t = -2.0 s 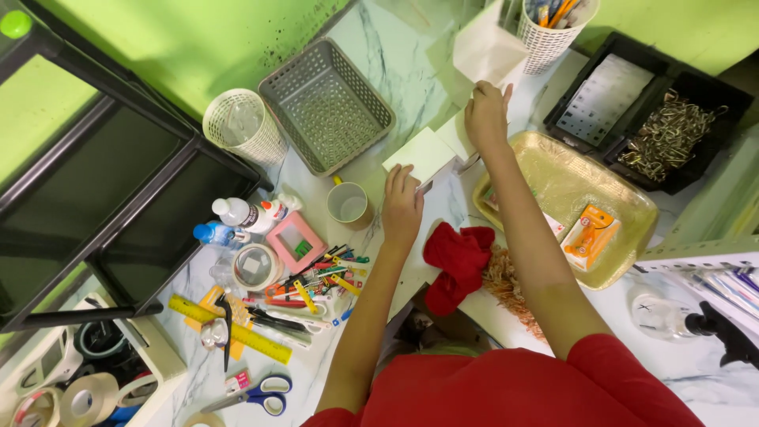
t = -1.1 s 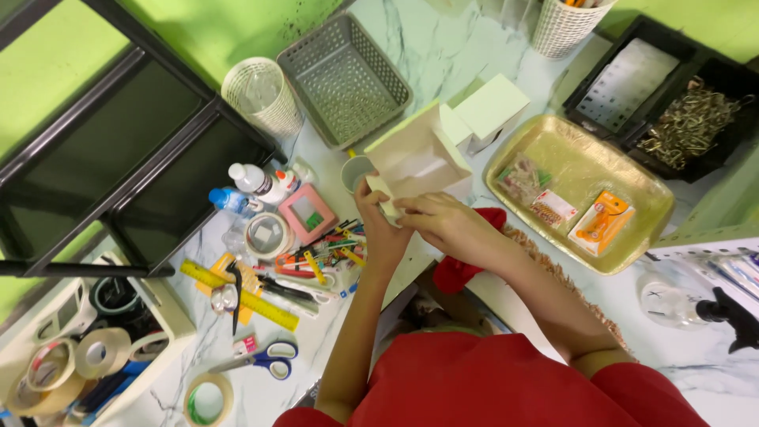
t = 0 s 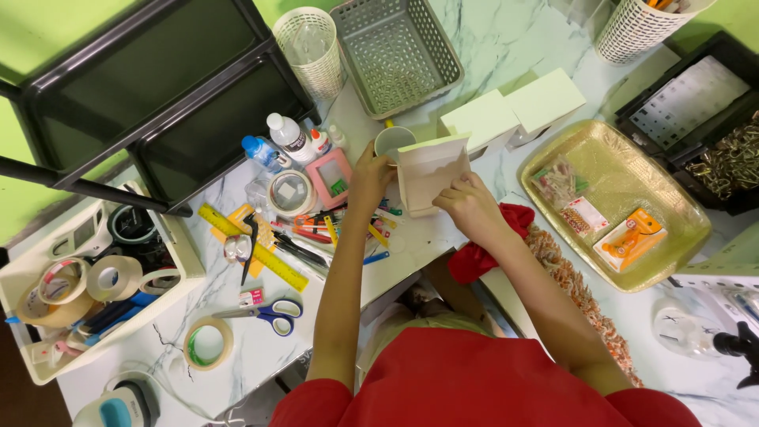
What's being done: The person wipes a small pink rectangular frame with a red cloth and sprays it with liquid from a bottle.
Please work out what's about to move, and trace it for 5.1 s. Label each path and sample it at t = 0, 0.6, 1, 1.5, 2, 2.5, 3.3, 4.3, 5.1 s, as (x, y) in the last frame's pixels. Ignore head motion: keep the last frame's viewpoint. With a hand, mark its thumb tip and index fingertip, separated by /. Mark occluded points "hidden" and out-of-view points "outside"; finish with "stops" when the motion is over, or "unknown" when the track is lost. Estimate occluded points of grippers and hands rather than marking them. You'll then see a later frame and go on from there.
white cardboard box: (433, 174) (440, 165) (437, 150) (425, 147) (419, 154) (421, 154) (437, 155) (441, 174) (438, 175)
mug with yellow handle: (394, 145) (390, 190) (436, 191) (446, 175) (438, 171) (429, 162) (426, 181) (433, 195) hidden
left hand: (397, 174)/(392, 165) (374, 229)/(373, 212) (414, 222)/(415, 210) (424, 201)/(422, 187) (414, 192)/(420, 172) (409, 191)/(404, 152) (423, 202)/(408, 164) (420, 196)/(412, 173) (420, 201)/(421, 188)
right hand: (449, 205)/(439, 204) (451, 215)/(440, 194) (462, 219)/(453, 187) (453, 208)/(472, 173) (426, 199)/(444, 142) (416, 185)/(445, 137) (433, 195)/(438, 169) (455, 187)/(484, 147) (460, 198)/(459, 182)

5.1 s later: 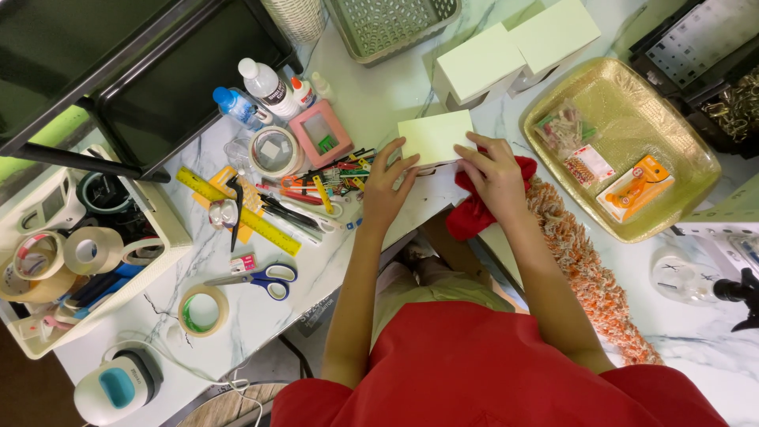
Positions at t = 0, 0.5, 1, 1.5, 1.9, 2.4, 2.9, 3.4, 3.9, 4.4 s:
white cardboard box: (435, 141) (435, 135) (435, 132) (433, 133) (437, 131) (441, 125) (449, 126) (483, 88) (505, 59) (506, 64)
white cardboard box: (479, 65) (479, 65) (479, 65) (479, 65) (479, 65) (479, 65) (469, 58) (520, 20) outside (612, 0)
white cardboard box: (554, 38) (554, 38) (554, 38) (554, 38) (554, 38) (554, 38) (554, 38) outside outside outside
left hand: (416, 170)/(417, 156) (426, 171)/(427, 157) (429, 168)/(427, 158) (428, 167)/(433, 149) (434, 166)/(437, 148) (438, 158)/(416, 107) (442, 158)/(420, 106) (467, 128)/(454, 69) (492, 102)/(472, 42) (499, 108)/(475, 48)
right hand: (461, 165)/(459, 147) (470, 164)/(457, 144) (468, 153)/(468, 141) (466, 161)/(462, 148) (458, 163)/(464, 150) (464, 137)/(466, 115) (452, 95)/(466, 49) (494, 68)/(508, 24) (547, 37)/(555, 13) (502, 95)/(520, 59)

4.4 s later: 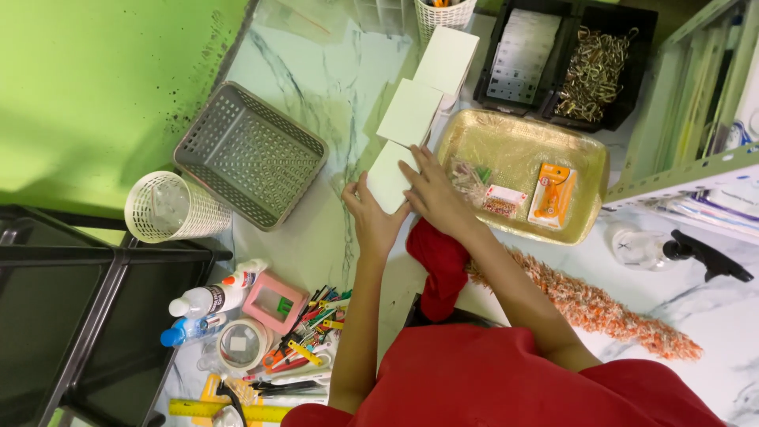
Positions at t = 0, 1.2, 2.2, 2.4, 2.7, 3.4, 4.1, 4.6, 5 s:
white cardboard box: (393, 177) (411, 172) stops
red cloth: (439, 263) (432, 238) (441, 231) (431, 230) (422, 268) (457, 239) (440, 270) (439, 262) (453, 242)
small pink rectangular frame: (275, 302) (275, 302) (312, 284) (348, 272) (390, 248) (418, 263) (410, 274) (406, 281) (412, 268)
left hand: (410, 202)/(362, 173) (428, 288)/(412, 269) (329, 294)/(318, 295) (358, 292)/(350, 287) (397, 284)/(393, 272) (420, 287)/(411, 272) (408, 287)/(391, 254) (422, 288)/(395, 263) (429, 283)/(395, 259)
right hand: (406, 195)/(401, 163) (437, 253)/(420, 241) (430, 225)/(429, 211) (441, 232)/(449, 220) (408, 286)/(393, 285) (433, 227)/(424, 218) (420, 291)/(399, 280) (432, 270)/(410, 258) (433, 229)/(423, 219)

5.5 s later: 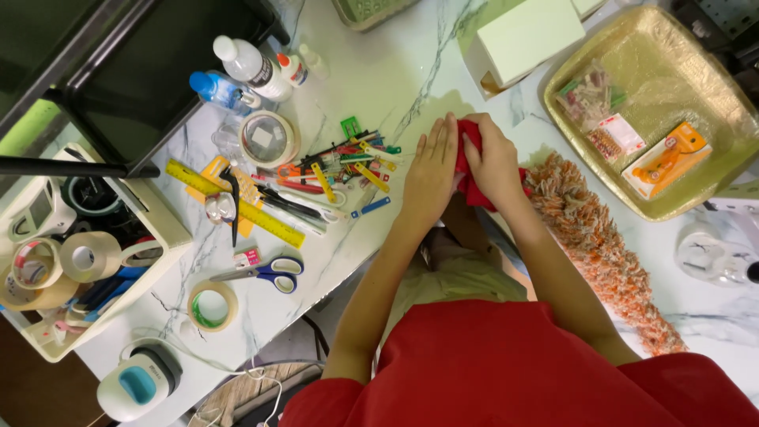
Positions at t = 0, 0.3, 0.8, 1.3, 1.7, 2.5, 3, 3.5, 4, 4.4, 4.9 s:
red cloth: (472, 164) (484, 165) (482, 177) (502, 160) (463, 182) (463, 167) (498, 179) (532, 211) (628, 242) (667, 256) (638, 247)
small pink rectangular frame: (461, 159) (465, 154) (471, 145) (461, 146) (451, 152) (431, 166) (452, 138) (435, 154) stops
left hand: (457, 167)/(451, 119) (465, 172)/(476, 134) (460, 164)/(469, 128) (475, 162)/(464, 131) (462, 180)/(447, 150) (441, 186)/(426, 163) (468, 208)/(448, 165) (514, 181)/(510, 182) (620, 246)/(596, 234) (716, 282)/(753, 231) (662, 207)/(676, 192)
right hand: (466, 135)/(468, 117) (479, 128)/(479, 114) (475, 143)/(466, 123) (530, 123)/(529, 110) (449, 178)/(447, 157) (450, 154)/(449, 137) (519, 154)/(532, 150) (577, 199)/(606, 183) (718, 282)/(740, 269) outside (754, 294)/outside

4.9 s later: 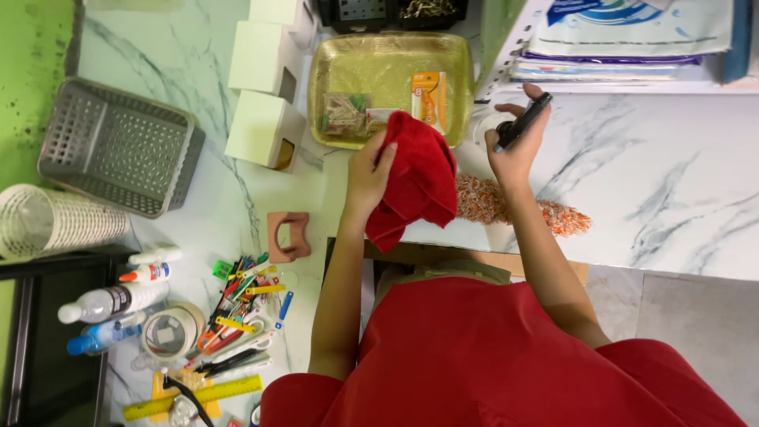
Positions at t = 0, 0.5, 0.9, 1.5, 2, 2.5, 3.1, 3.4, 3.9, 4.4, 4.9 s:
red cloth: (415, 176) (362, 177) (350, 178) (353, 172) (356, 175) (357, 167) (336, 151) (343, 152) (355, 166) (370, 167) (396, 169)
clear spray bottle with black trigger: (504, 126) (433, 206) (420, 204) (423, 205) (426, 207) (423, 203) (423, 208) (421, 206) (423, 204) (435, 197) (504, 158)
left hand: (394, 145)/(393, 130) (315, 156)/(318, 138) (306, 154)/(308, 133) (323, 145)/(323, 121) (320, 142)/(324, 122) (314, 139)/(317, 116) (314, 120)/(302, 85) (310, 117)/(313, 89) (317, 117)/(339, 105) (342, 115)/(357, 102) (415, 128)/(420, 113)
right hand: (497, 133)/(537, 89) (412, 211)/(398, 205) (397, 213)/(382, 204) (404, 210)/(387, 198) (408, 212)/(387, 199) (402, 210)/(386, 197) (404, 213)/(392, 204) (404, 210)/(393, 203) (407, 206)/(390, 192) (423, 201)/(410, 189) (490, 156)/(492, 129)

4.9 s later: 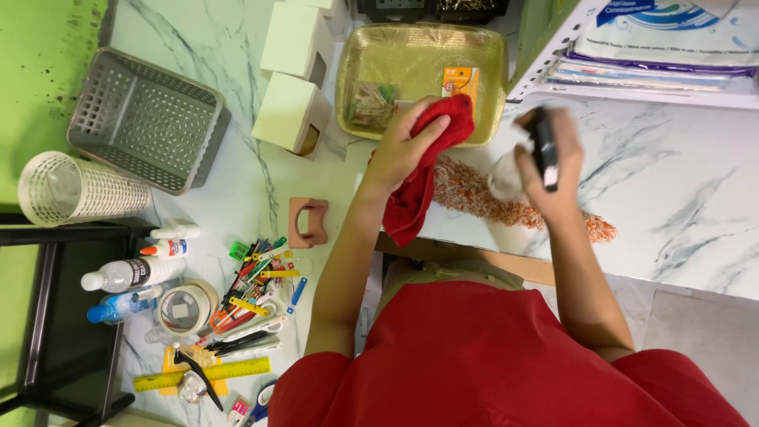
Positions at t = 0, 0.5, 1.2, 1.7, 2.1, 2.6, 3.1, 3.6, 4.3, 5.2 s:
red cloth: (421, 160) (428, 160) (420, 178) (360, 185) (340, 189) (331, 192) (336, 189) (340, 194) (345, 199) (349, 193)
small pink rectangular frame: (307, 222) (307, 222) (307, 222) (272, 236) (268, 233) (263, 231) (259, 230) (263, 223) (267, 215) (258, 226)
clear spray bottle with black trigger: (528, 160) (551, 127) (543, 136) stops
left hand: (445, 120)/(451, 105) (495, 135)/(498, 126) (422, 150)/(417, 133) (324, 233)/(251, 216) (305, 223)/(240, 227) (305, 226)/(247, 220) (319, 216)/(247, 207) (316, 219)/(259, 206) (319, 214)/(264, 201) (298, 218)/(255, 204)
right hand: (519, 154)/(525, 126) (533, 113)/(576, 87) (434, 161)/(430, 152) (301, 212)/(280, 192) (302, 239)/(274, 227) (326, 240)/(303, 243) (292, 206)/(268, 188) (308, 215)/(272, 215) (320, 178)/(306, 177) (289, 193)/(293, 188)

